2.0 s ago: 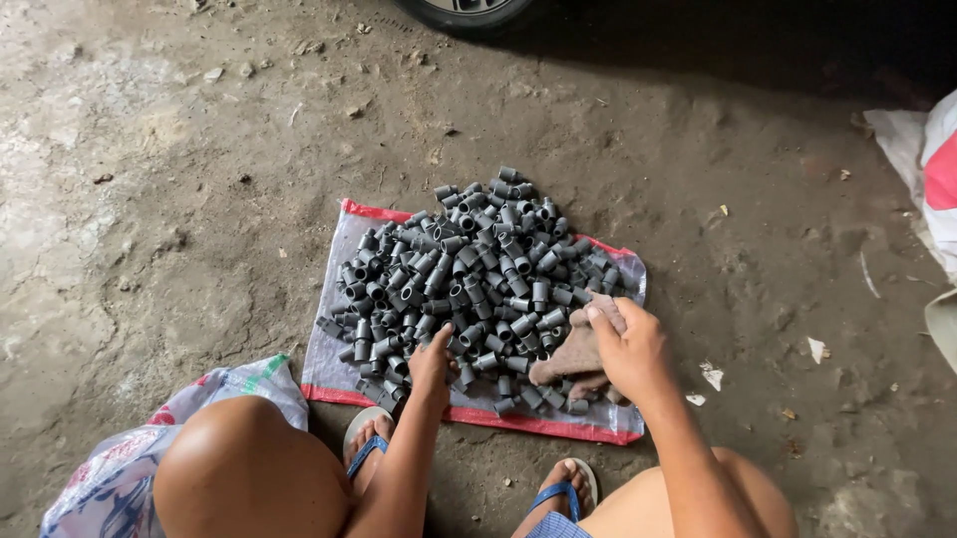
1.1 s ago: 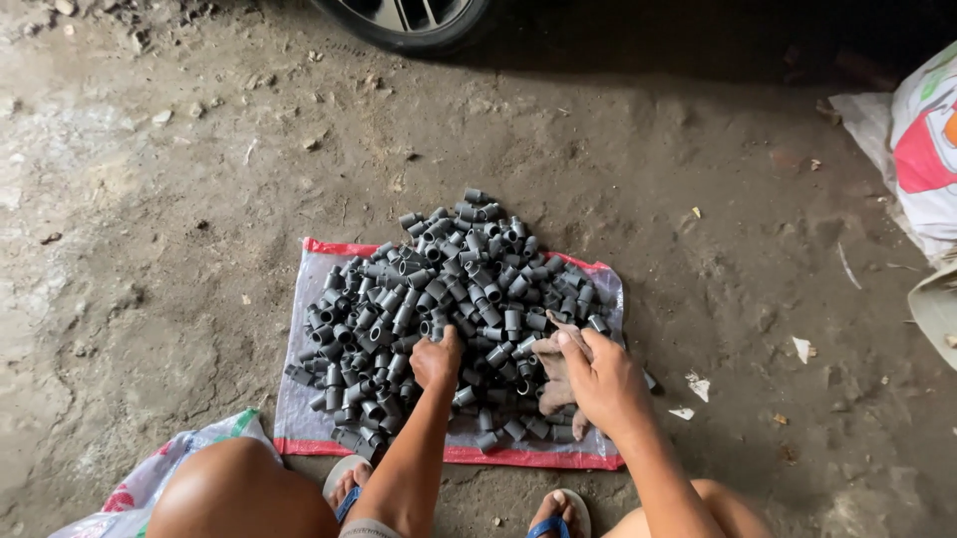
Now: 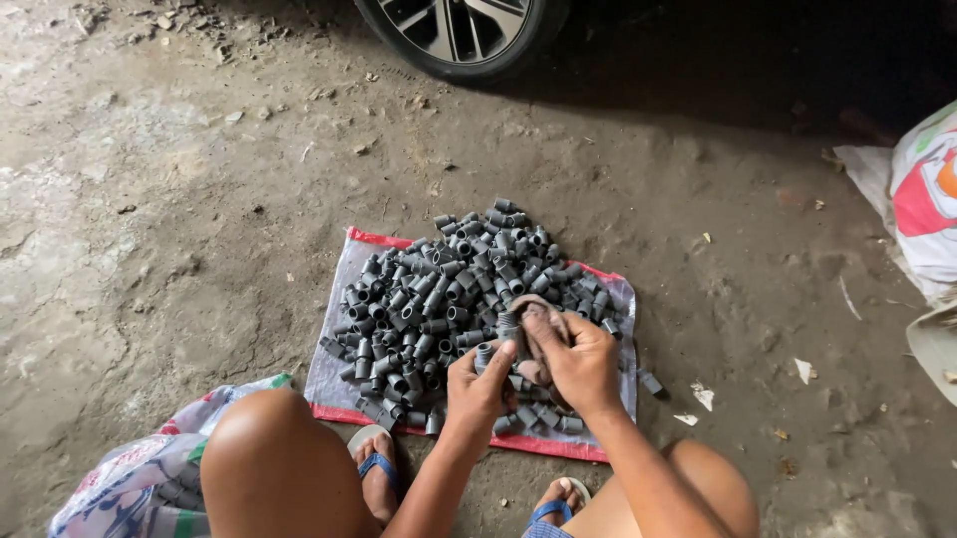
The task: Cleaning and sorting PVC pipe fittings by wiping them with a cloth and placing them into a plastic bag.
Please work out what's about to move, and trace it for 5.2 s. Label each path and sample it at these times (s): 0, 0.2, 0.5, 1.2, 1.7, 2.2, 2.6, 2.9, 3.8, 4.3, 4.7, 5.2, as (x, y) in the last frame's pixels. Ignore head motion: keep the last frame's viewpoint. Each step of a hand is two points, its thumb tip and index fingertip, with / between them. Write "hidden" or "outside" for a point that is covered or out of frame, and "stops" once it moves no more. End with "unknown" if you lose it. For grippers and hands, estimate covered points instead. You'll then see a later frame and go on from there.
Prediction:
brown wiping cloth: (535, 341) (519, 340) (532, 399) (526, 397) (525, 391) (492, 351) (560, 372) (581, 342) (551, 364) (517, 376) (535, 403) (557, 346)
stack of gray PVC fittings: (487, 354) (500, 368) (494, 368) (494, 367) (505, 351) (486, 379) (449, 370) (453, 365) (491, 342) (482, 347) (511, 384) (520, 396)
left hand: (512, 344)/(514, 363) (502, 340)/(518, 361) (526, 367)/(520, 370) (522, 367)/(507, 355) (487, 347)/(508, 346) (470, 346)/(495, 356) (426, 336)/(454, 345) (445, 332)/(451, 343) (504, 334)/(505, 351) (491, 348)/(502, 339) (518, 397)/(512, 380) (515, 361)/(539, 379)
right hand: (531, 322)/(533, 344) (509, 368)/(505, 334) (529, 333)/(514, 323) (516, 358)/(515, 337) (492, 373)/(493, 354) (504, 381)/(494, 368) (581, 320)/(572, 313) (597, 319)/(595, 316) (549, 331)/(539, 319) (513, 363)/(516, 326) (531, 388)/(507, 359) (576, 325)/(563, 306)

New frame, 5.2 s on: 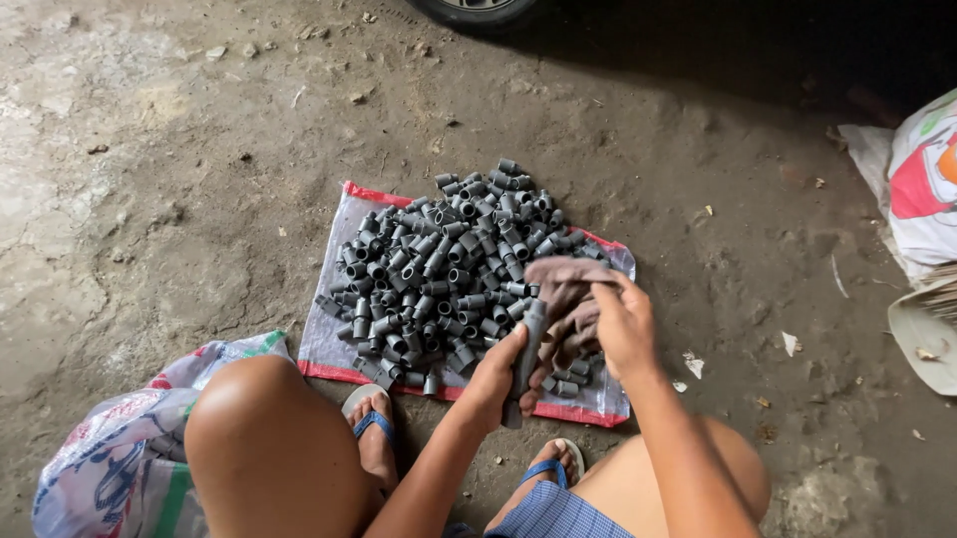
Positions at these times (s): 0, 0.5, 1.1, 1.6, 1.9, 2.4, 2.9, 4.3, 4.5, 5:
brown wiping cloth: (568, 311) (536, 326) (487, 326) (495, 310) (472, 327) (483, 359) (469, 346) (488, 332) (482, 332) (489, 354)
stack of gray PVC fittings: (526, 359) (499, 352) (492, 376) (495, 376) (465, 340) (466, 328) (458, 321) (481, 354) stops
left hand: (523, 325)/(546, 343) (486, 304)/(511, 327) (459, 296)/(493, 322) (469, 289)/(495, 309) (436, 301)/(469, 315) (440, 300)/(474, 313) (439, 296)/(451, 288) (441, 305)/(454, 297) (441, 311)/(455, 300) (465, 330)/(466, 327)
right hand: (589, 290)/(577, 271) (542, 300)/(533, 317) (496, 367)/(482, 360) (493, 351)/(480, 338) (483, 377)/(465, 355) (487, 388)/(487, 382) (469, 409)/(472, 350) (475, 407)/(484, 334) (479, 416)/(478, 332) (470, 380)/(492, 358)

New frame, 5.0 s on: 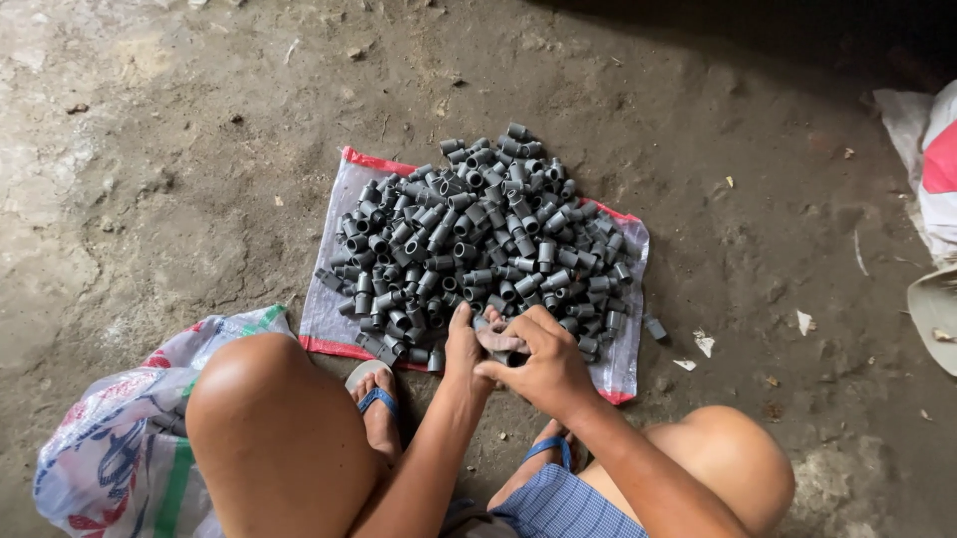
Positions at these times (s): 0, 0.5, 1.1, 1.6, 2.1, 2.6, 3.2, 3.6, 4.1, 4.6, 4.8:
brown wiping cloth: (499, 341) (524, 358) (543, 360) (571, 357) (588, 330) (606, 307) (585, 297) (532, 298) (534, 328) (546, 340) (539, 322)
stack of gray PVC fittings: (495, 341) (480, 332) (509, 347) (470, 363) (497, 349) (520, 336) (514, 341) (509, 375) (497, 373) (503, 376) (507, 375)
left hand: (472, 308)/(473, 305) (443, 281)/(451, 265) (477, 290)/(507, 271) (454, 313)/(460, 317) (492, 308)/(500, 313) (513, 281)/(503, 282) (521, 278)/(520, 292) (518, 300)/(521, 316) (501, 307)/(500, 319) (508, 306)/(511, 320) (511, 305)/(510, 320)
right hand: (479, 367)/(503, 346) (502, 364)/(508, 328) (513, 324)/(522, 344) (559, 345)/(574, 340) (606, 307)/(609, 315) (622, 295)/(621, 307) (593, 249)/(577, 260) (529, 293)/(527, 285) (530, 319)/(518, 293) (535, 299)/(529, 293) (527, 311)/(529, 297)

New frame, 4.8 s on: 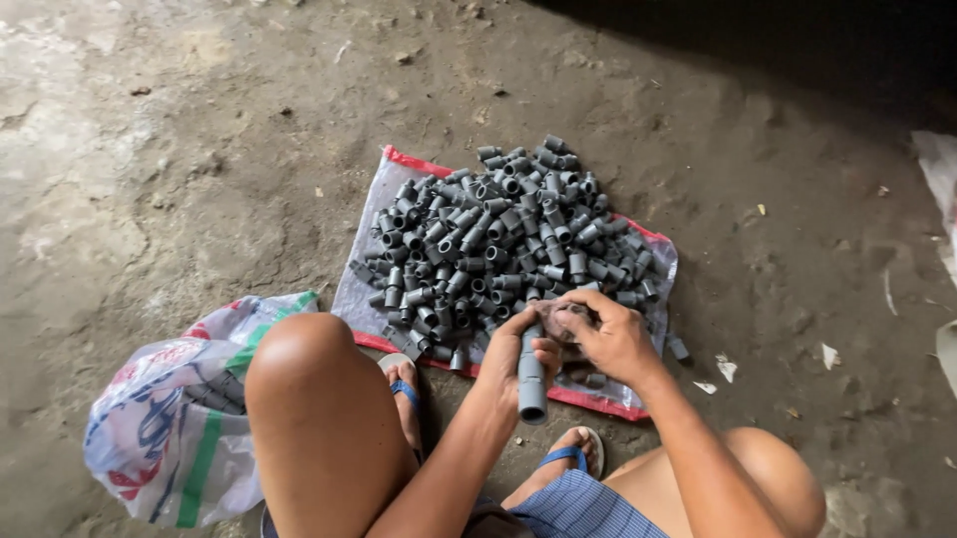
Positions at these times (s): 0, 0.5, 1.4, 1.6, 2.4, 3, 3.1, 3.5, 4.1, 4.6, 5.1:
brown wiping cloth: (565, 326) (567, 324) (540, 285) stops
stack of gray PVC fittings: (532, 374) (535, 371) (554, 372) (555, 376) (339, 363) (202, 483) (196, 471) (196, 418) (181, 406) (190, 405) (155, 429)
white printed plastic bag with green stripe: (176, 415) (176, 415) (176, 415) (176, 415) (176, 415) (176, 415) (176, 415) (191, 412) (202, 423) (211, 420) (222, 419)
gray PVC fitting: (568, 317) (551, 325) (575, 312) (569, 314) hidden hidden hidden hidden hidden hidden hidden
left hand: (542, 306)/(539, 320) (536, 311)/(532, 327) (558, 308)/(578, 325) (562, 308)/(583, 336) (399, 238)/(457, 281) (238, 428)/(262, 432) (228, 423)/(251, 423) (202, 382)/(237, 382) (183, 381)/(224, 386) (212, 378)/(197, 386) (292, 444)/(214, 390)
right hand: (558, 312)/(560, 299) (564, 291)/(567, 293) (586, 295)/(590, 290) (573, 302)/(566, 301) (520, 442)/(524, 411) (180, 491)/(198, 438) (203, 443)/(229, 363) (266, 472)/(245, 457) (288, 485)/(287, 493) (293, 479)/(293, 490) (304, 477)/(308, 496)

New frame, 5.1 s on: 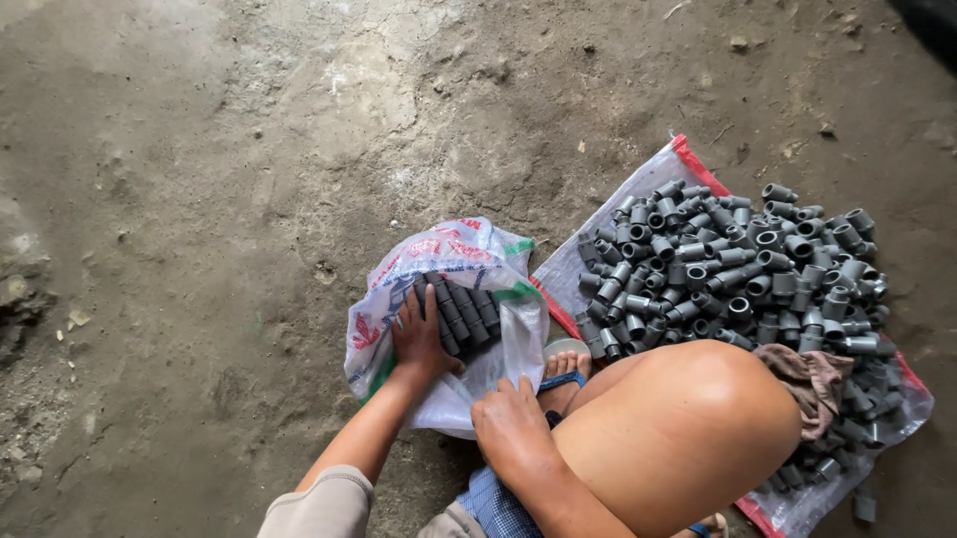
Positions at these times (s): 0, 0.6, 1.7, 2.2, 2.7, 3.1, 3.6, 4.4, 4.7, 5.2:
white printed plastic bag with green stripe: (446, 324) (450, 326) (453, 299) (452, 297) (450, 297) (429, 319) (435, 316) (452, 336) (459, 342) (445, 332)
left hand: (462, 367)/(429, 286) (493, 344)/(457, 288) (455, 267)/(444, 252) (437, 264)/(450, 244) (444, 279)/(421, 277) (347, 337)/(347, 347) (343, 331)/(329, 310) (339, 353)/(345, 338) (343, 355)/(347, 339) (306, 344)/(329, 340)
right hand: (492, 417)/(489, 435) (500, 421)/(497, 444) (516, 382)/(513, 385) (508, 384)/(502, 382) (506, 376)/(501, 382) (484, 371)/(490, 327) (546, 256)/(548, 265) (556, 286)/(584, 270) (600, 313)/(591, 263) (572, 240)/(569, 245)

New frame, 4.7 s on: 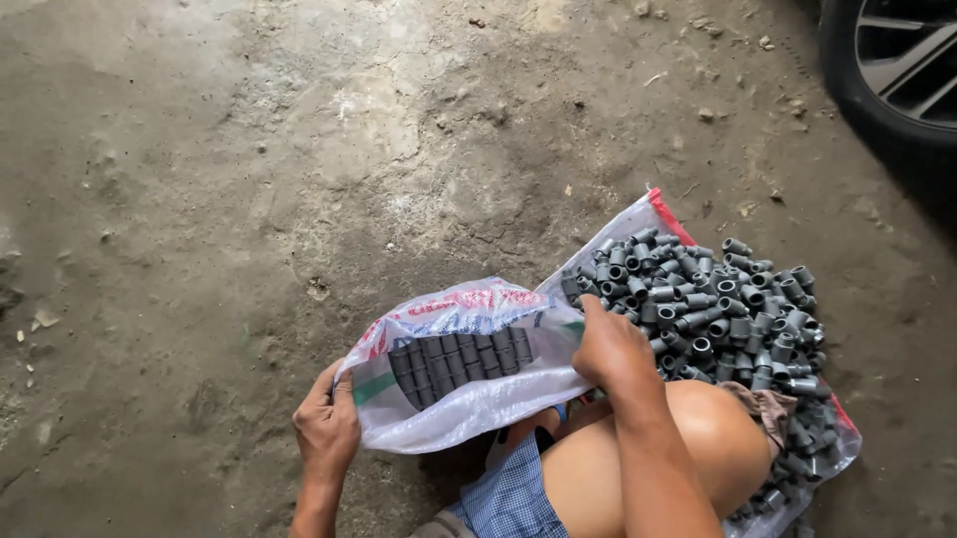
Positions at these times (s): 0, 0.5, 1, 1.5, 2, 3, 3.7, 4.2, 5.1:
brown wiping cloth: (767, 412) (767, 412) (767, 412) (767, 412) (767, 412) (725, 419) outside outside (868, 482)
white printed plastic bag with green stripe: (461, 366) (452, 357) (444, 350) (451, 354) (451, 347) (571, 329) stops
left hand: (347, 373)/(350, 358) (317, 361)/(338, 358) (340, 359)/(328, 340) (491, 467)/(473, 458) (444, 391)/(417, 293) (546, 312)/(539, 256) (691, 384)/(699, 380) (655, 387)/(661, 376) (847, 417)/(848, 421)
right hand: (592, 347)/(584, 300) (572, 279)/(568, 283) (529, 310)/(547, 280) (546, 307)/(547, 268) (550, 303)/(555, 266) (742, 446)/(762, 459) outside outside (858, 468)/(853, 468)

